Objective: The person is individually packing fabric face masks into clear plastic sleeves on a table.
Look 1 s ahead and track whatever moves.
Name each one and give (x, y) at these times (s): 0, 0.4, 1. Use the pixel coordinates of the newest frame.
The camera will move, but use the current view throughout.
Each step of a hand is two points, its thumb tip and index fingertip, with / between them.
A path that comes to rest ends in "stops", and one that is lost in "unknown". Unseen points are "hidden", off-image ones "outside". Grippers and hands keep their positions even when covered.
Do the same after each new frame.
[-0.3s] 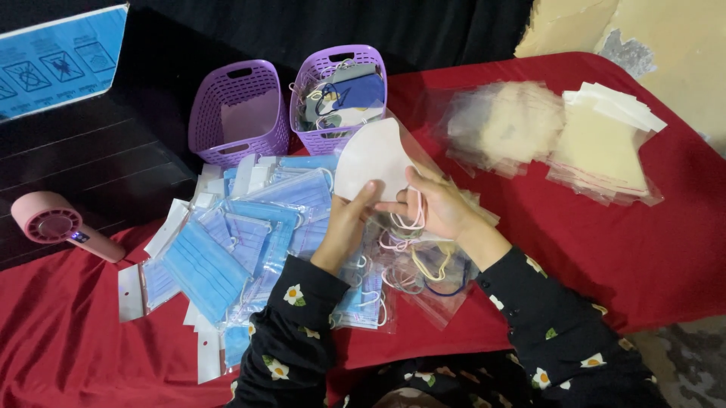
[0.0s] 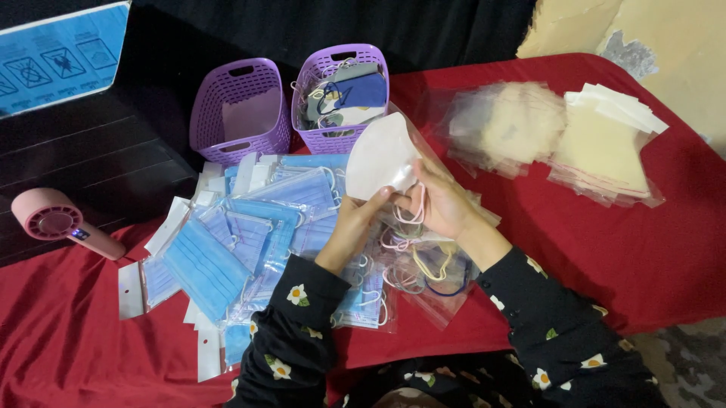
pale pink fabric mask in clear sleeve: (382, 161) (368, 153) (383, 191)
left hand: (397, 170)/(392, 173) (339, 160)/(357, 158) (369, 185)/(325, 144)
right hand: (413, 154)/(396, 139) (405, 167)/(396, 167) (459, 139)/(458, 130)

